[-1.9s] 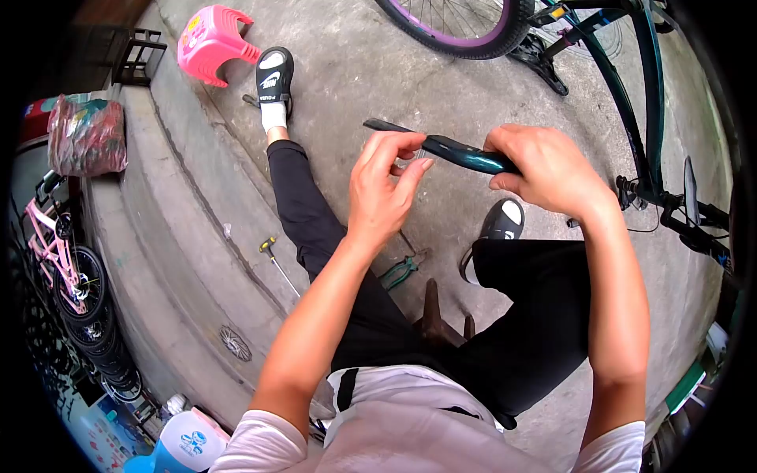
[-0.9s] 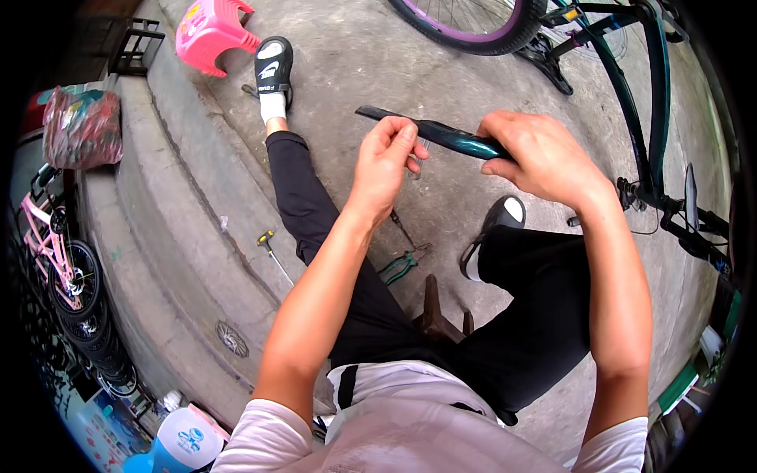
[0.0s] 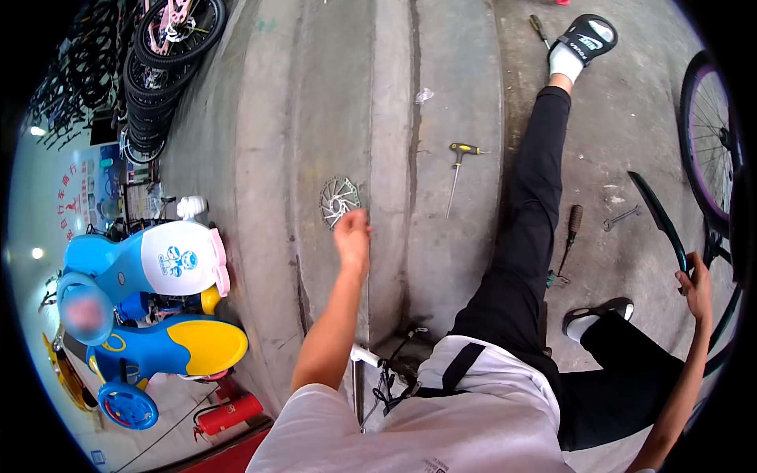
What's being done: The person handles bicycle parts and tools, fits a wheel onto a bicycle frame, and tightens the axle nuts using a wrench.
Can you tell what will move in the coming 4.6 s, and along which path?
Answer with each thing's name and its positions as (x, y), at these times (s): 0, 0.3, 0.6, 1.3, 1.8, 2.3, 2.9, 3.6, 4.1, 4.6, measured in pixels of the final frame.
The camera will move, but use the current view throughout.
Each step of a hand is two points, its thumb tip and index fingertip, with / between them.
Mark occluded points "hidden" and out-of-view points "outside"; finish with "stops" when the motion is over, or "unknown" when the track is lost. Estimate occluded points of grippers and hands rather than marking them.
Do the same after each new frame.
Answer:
teal chain guard: (662, 220) (654, 226) (657, 226) (659, 234) (658, 233) (657, 234) (656, 234) (654, 238) (653, 238) (656, 229)
left hand: (361, 211)/(364, 213) (322, 220)/(326, 222) (325, 203)/(328, 205) (326, 188)/(328, 191) (327, 180)/(329, 181) (324, 181)/(324, 181) (323, 176)/(325, 180) (453, 174)/(449, 173) (456, 171)/(448, 171) (455, 190)/(446, 187)
right hand: (681, 275)/(687, 263) (676, 276)/(681, 265) (676, 280)/(682, 270) (674, 283)/(682, 274) (673, 285)/(681, 274) (674, 286)/(681, 275) (671, 287)/(678, 277) (668, 295)/(676, 281) (665, 296)/(674, 284) (655, 290)/(665, 280)

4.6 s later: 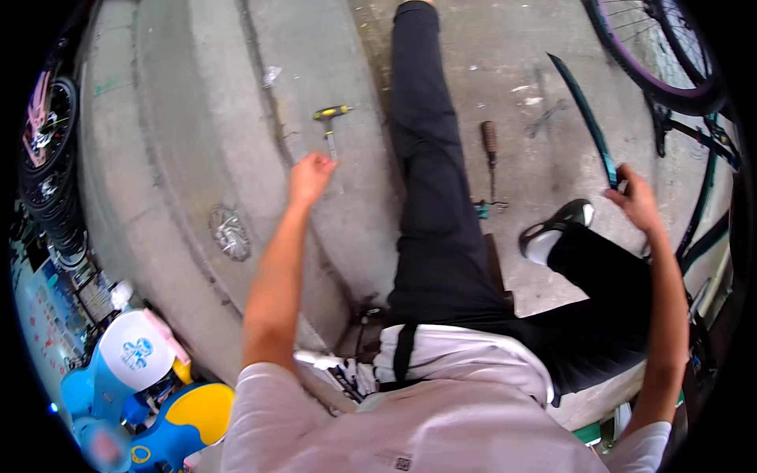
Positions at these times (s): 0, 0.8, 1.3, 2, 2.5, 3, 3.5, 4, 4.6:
teal chain guard: (591, 124) (554, 123) (564, 125) (564, 125) (564, 125) (564, 125) (564, 125) (561, 128) (565, 160)
small metal axle nut: hidden hidden hidden hidden hidden (683, 236) (707, 215) (719, 216) hidden
left hand: (335, 164)/(325, 164) (339, 209)/(335, 211) (527, 155)/(525, 147) (533, 147)/(527, 144) (517, 106)/(513, 101) (680, 237)/(694, 225) (531, 167)/(525, 161) (557, 175)/(558, 160) (533, 190)/(539, 185)
right hand: (612, 193)/(620, 178) (556, 181)/(567, 175) (665, 194)/(666, 173) (684, 229)/(693, 202) (679, 231)/(689, 201) (696, 207)/(672, 215) (711, 215)/(706, 195) (724, 219)/(716, 204) (727, 218)/(720, 211)

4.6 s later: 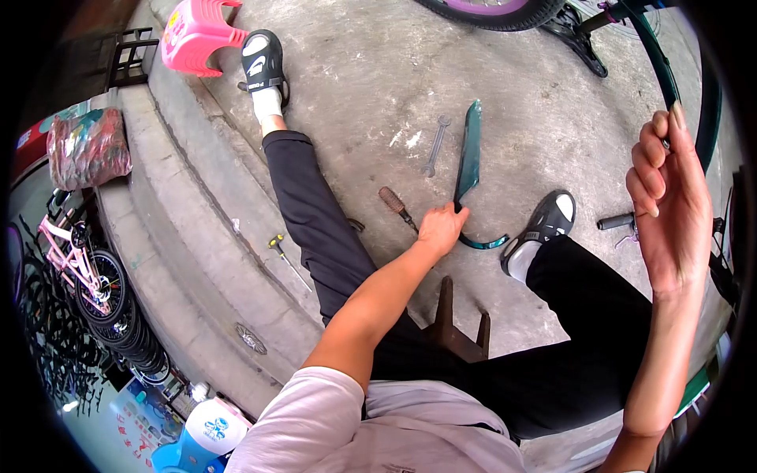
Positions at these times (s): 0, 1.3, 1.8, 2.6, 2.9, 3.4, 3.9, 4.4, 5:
teal chain guard: (467, 177) (437, 146) (393, 97) (389, 98) (389, 98) (389, 98) (389, 98) (399, 81) (389, 95)
small metal axle nut: hidden hidden hidden hidden (643, 166) (518, 205) hidden hidden hidden
left hand: (453, 224)/(458, 215) (421, 175)/(406, 177) (363, 121)/(346, 120) (387, 274)/(376, 278) (395, 226)/(392, 222) (515, 184)/(532, 184) (449, 145)/(451, 145) (411, 88)/(413, 80) (374, 116)/(368, 108)
right hand: (675, 122)/(651, 122) (694, 138)/(657, 129) (688, 132)/(660, 132) (690, 142)/(654, 148) (652, 143)/(622, 153) (544, 227)/(524, 204) (542, 226)/(529, 206) (535, 248)/(530, 218) (533, 257)/(528, 221)

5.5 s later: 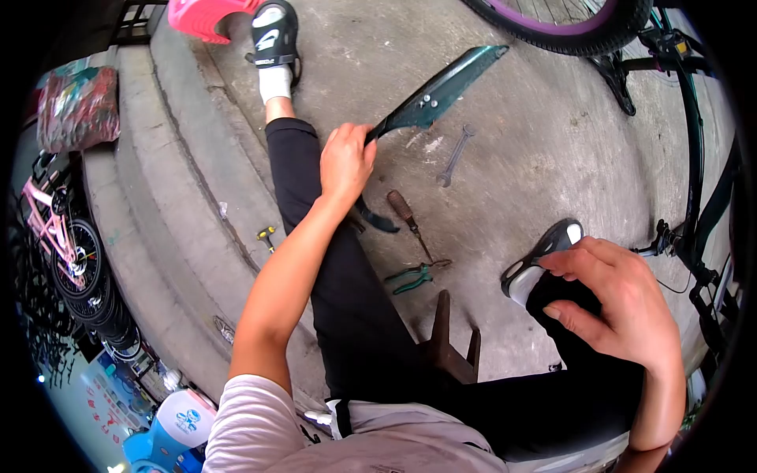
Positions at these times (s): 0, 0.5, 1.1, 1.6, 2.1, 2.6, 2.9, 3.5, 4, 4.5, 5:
teal chain guard: (402, 116) (237, 266) (219, 334) (225, 344) (231, 356) stops
bicycle wheel with purple rim: (558, 14) (558, 14) (558, 14) (558, 14) (558, 14) (558, 14) (558, 14) hidden outside (698, 156) (703, 148)
left hand: (371, 142)/(368, 130) (242, 299)/(236, 294) (233, 352)/(231, 355) (212, 317)/(200, 312) (440, 181)/(427, 162) (457, 162)/(442, 147) (529, 100)/(505, 81) unknown
right hand: (557, 311)/(557, 269) (545, 310)/(537, 267) (528, 266)/(529, 245) (541, 271)/(541, 242) (629, 327)/(640, 290) (629, 326)/(638, 291) (671, 295)/(677, 259) (620, 324)/(632, 293) (645, 213)/(646, 202) (660, 297)/(700, 261) (686, 256)/(713, 234)

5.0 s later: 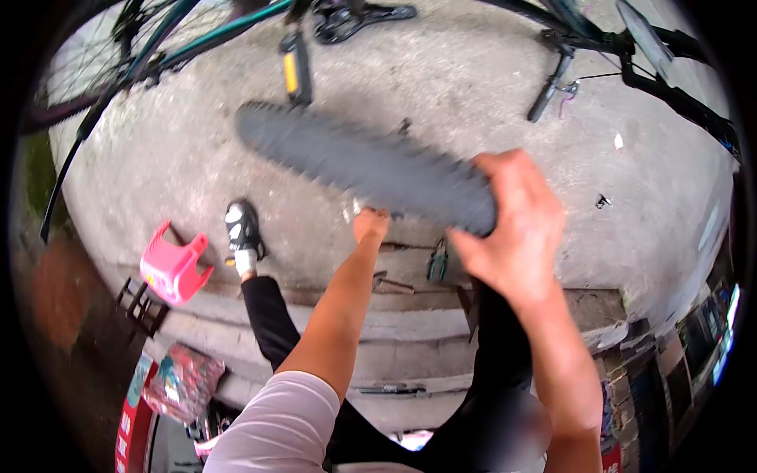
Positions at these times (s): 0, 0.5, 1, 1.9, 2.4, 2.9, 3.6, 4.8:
bicycle wheel with purple rim: (369, 166) (448, 176) (528, 219) hidden hidden hidden hidden hidden
left hand: (378, 210)/(371, 212) (382, 219)/(381, 220) (381, 327)/(387, 327) unknown
right hand: (464, 217)/(479, 168) (459, 252)/(464, 205) (505, 261)/(517, 218) unknown

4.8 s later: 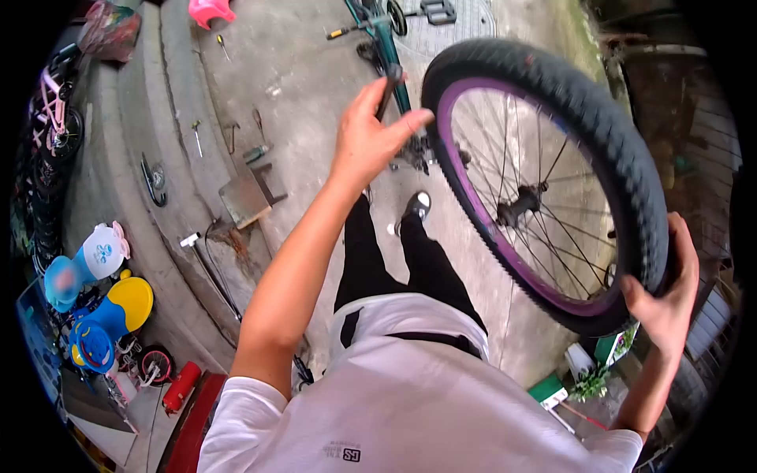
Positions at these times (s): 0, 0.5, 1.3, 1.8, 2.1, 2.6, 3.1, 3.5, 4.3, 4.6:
bicycle wheel with purple rim: (532, 199) (580, 201) (483, 168) (460, 167) (458, 167) (461, 168) (463, 172) (466, 170) (491, 165) (486, 165)
steel open-end wrench: (386, 97) hidden hidden hidden hidden hidden hidden hidden (460, 179) (453, 176)
left hand: (422, 116)/(398, 81) (462, 314)/(465, 272) (465, 289)/(468, 250) (446, 280)/(449, 245) (445, 280)/(448, 246) (445, 279)/(450, 246) (446, 282)/(447, 248) (461, 264)/(448, 211) (492, 191)/(469, 179) (481, 187)/(467, 175)
right hand: (630, 281)/(652, 227) (676, 256)/(685, 228) (529, 200)/(529, 195) (490, 203)/(486, 197) (491, 204)/(486, 198) (489, 205)/(485, 199) (505, 189)/(482, 181) (500, 198)/(500, 182) (462, 188)/(463, 176) (462, 183)/(464, 172)

